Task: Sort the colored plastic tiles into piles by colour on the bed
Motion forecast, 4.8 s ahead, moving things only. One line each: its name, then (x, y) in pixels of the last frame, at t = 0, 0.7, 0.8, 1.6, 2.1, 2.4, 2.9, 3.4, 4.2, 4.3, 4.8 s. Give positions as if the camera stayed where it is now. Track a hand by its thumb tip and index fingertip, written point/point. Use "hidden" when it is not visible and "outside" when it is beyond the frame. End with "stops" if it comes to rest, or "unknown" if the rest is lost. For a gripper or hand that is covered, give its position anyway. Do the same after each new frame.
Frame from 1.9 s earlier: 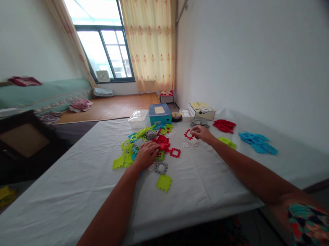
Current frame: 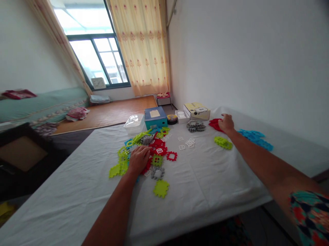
red square frame tile: (172, 156) (172, 156) (172, 156) (172, 156) (172, 156) (172, 156) (172, 156) (172, 156) (211, 124) (219, 122) hidden
red open-centre tile: hidden hidden hidden hidden hidden (162, 150) (204, 124) hidden hidden hidden hidden
right hand: (206, 119)/(207, 116) (163, 153)/(156, 148) (163, 148)/(157, 147) unknown

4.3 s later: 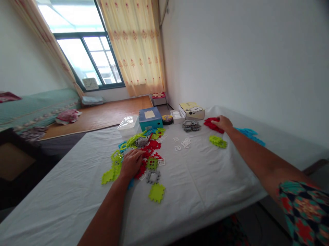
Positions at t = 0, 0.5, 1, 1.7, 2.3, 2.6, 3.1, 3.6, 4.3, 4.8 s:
red toothed tile: hidden (157, 155) (164, 154) (216, 120) hidden hidden hidden hidden hidden hidden
red ring tile: hidden hidden hidden hidden (155, 153) (185, 131) (212, 123) hidden hidden hidden
right hand: (211, 121)/(214, 119) (162, 156)/(158, 152) (165, 154)/(163, 152) (214, 117)/(214, 115) (156, 152)/(155, 149) (188, 131)/(187, 128) (211, 124)/(210, 119) (211, 125)/(208, 124) (184, 140)/(181, 141) (204, 126)/(200, 126)

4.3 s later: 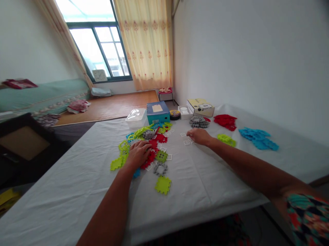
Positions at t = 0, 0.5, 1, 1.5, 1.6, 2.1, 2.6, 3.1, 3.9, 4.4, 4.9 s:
solid red tile: hidden hidden (157, 147) (157, 147) (157, 147) (173, 131) hidden hidden hidden hidden hidden
red plastic tile: hidden hidden hidden hidden hidden (153, 160) (153, 160) (153, 160) (161, 151) (226, 113) hidden
left hand: (151, 149)/(153, 147) (149, 149)/(152, 147) (149, 148)/(152, 146) (154, 153)/(158, 150) (154, 154)/(159, 151) (153, 149)/(157, 147) (153, 149)/(156, 148) (152, 152)/(155, 150) (160, 150)/(160, 146) (156, 147)/(157, 145) (153, 150)/(158, 147)
right hand: (191, 136)/(188, 137) (212, 123)/(207, 123) (223, 117)/(222, 119) (172, 146)/(167, 142) (166, 149)/(163, 143) (176, 137)/(174, 130) (227, 124)/(229, 120) (188, 132)/(184, 129) (166, 152)/(163, 150) (227, 116)/(227, 116) (216, 118)/(214, 117)

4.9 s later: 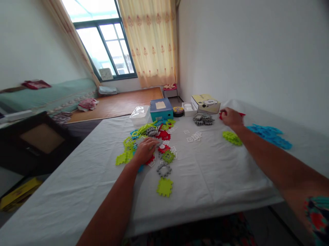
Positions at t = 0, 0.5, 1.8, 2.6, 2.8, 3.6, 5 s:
red window tile: (150, 159) (150, 159) (150, 159) (153, 154) (161, 148) (228, 108) hidden
red square tile: hidden hidden (165, 135) (165, 135) (165, 135) (165, 135) (207, 119)
lime green window tile: (168, 157) (167, 147) (167, 156) stops
left hand: (156, 146)/(160, 143) (159, 148)/(161, 147) (148, 141)/(152, 138) (143, 141)/(147, 139) (144, 141)/(148, 139) (147, 143)/(151, 141) (147, 144)/(151, 143)
right hand: (222, 114)/(220, 113) (172, 144)/(165, 142) unknown

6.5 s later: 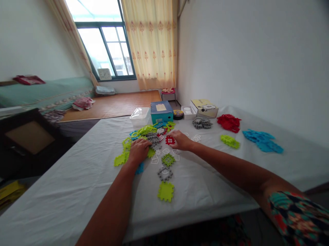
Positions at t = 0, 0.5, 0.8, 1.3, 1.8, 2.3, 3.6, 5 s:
red window tile: (170, 140) (234, 114) hidden hidden hidden hidden hidden hidden
left hand: (148, 146)/(152, 145) (148, 145)/(152, 144) (148, 145)/(151, 145) (144, 144)/(150, 142) (142, 142)/(146, 140) (161, 149)/(165, 147) (162, 149)/(161, 153) (159, 148)/(157, 152)
right hand: (170, 146)/(167, 137) (232, 111)/(233, 113) unknown

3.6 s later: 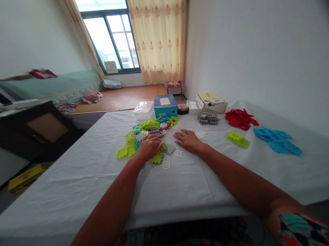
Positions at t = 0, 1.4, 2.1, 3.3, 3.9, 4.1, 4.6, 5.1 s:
solid grey tile: (170, 150) (170, 150) (170, 150) (170, 150) (170, 150) (170, 150) (170, 150) (175, 142)
small white square insert: (178, 153) (178, 153) (178, 153) (178, 144) (189, 142) stops
right hand: (177, 141)/(175, 137) (175, 136)/(174, 136) (180, 140)/(177, 139) (180, 145)/(179, 141) (168, 168)/(166, 160) (166, 167)/(164, 164) (174, 147)/(171, 141) (178, 137)/(178, 138)

